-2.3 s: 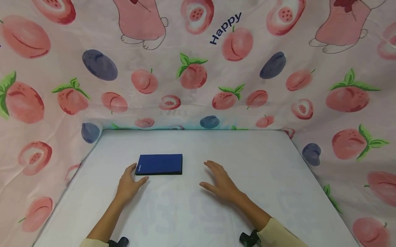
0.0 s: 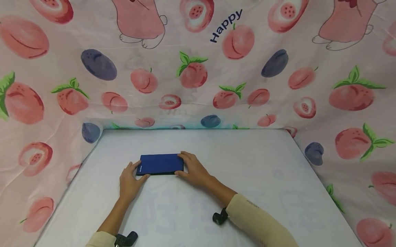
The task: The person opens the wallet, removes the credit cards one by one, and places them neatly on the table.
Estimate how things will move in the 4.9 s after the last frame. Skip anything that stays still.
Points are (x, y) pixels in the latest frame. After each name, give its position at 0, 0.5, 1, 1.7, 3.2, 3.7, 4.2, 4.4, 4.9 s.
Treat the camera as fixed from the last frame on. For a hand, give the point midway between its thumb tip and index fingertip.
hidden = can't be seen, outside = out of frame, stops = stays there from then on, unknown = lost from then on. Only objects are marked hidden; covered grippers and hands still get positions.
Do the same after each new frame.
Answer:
right hand: (177, 163) (178, 163) (178, 160) (179, 156) (183, 146) (173, 158) (169, 162) stops

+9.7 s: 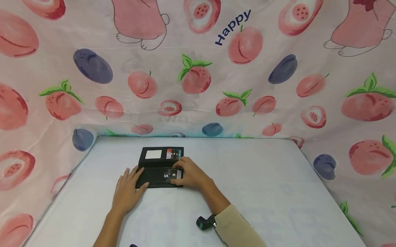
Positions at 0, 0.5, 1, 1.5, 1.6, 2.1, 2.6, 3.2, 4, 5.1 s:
black VIP card: (173, 174) (173, 174) (173, 174) (173, 174) (173, 173) (174, 174) (179, 168) (189, 155) (195, 152) (195, 153)
right hand: (173, 175) (173, 176) (173, 175) (173, 175) (173, 175) (177, 174) (185, 167) (195, 154) (200, 152) (199, 154)

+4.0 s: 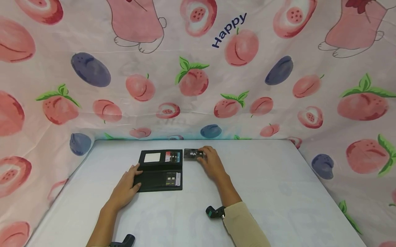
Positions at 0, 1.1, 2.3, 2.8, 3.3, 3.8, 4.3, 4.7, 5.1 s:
right hand: (199, 154) (198, 156) (197, 156) (195, 156) (188, 161) (178, 168) (172, 174) (170, 178) (170, 178)

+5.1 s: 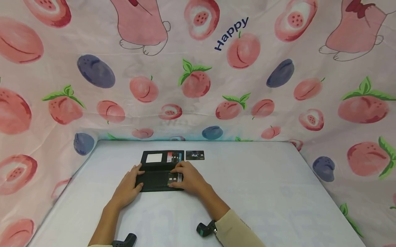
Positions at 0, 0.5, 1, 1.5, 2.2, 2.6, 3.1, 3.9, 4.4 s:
black VIP card: (175, 178) (175, 177) (175, 178) (175, 177) (176, 176) (175, 176) (176, 176) (181, 176) (185, 169)
right hand: (171, 179) (172, 178) (174, 179) (175, 178) (178, 178) (176, 179) (177, 179) (186, 175) (190, 169)

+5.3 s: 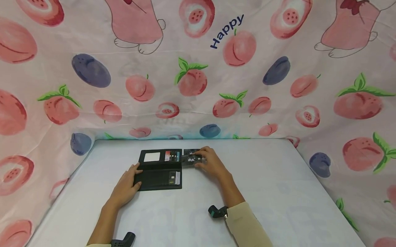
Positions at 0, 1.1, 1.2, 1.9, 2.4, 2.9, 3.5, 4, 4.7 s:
black VIP card: (192, 159) (201, 153) (202, 153) (209, 153) stops
right hand: (196, 158) (205, 153) (206, 153) (211, 153) stops

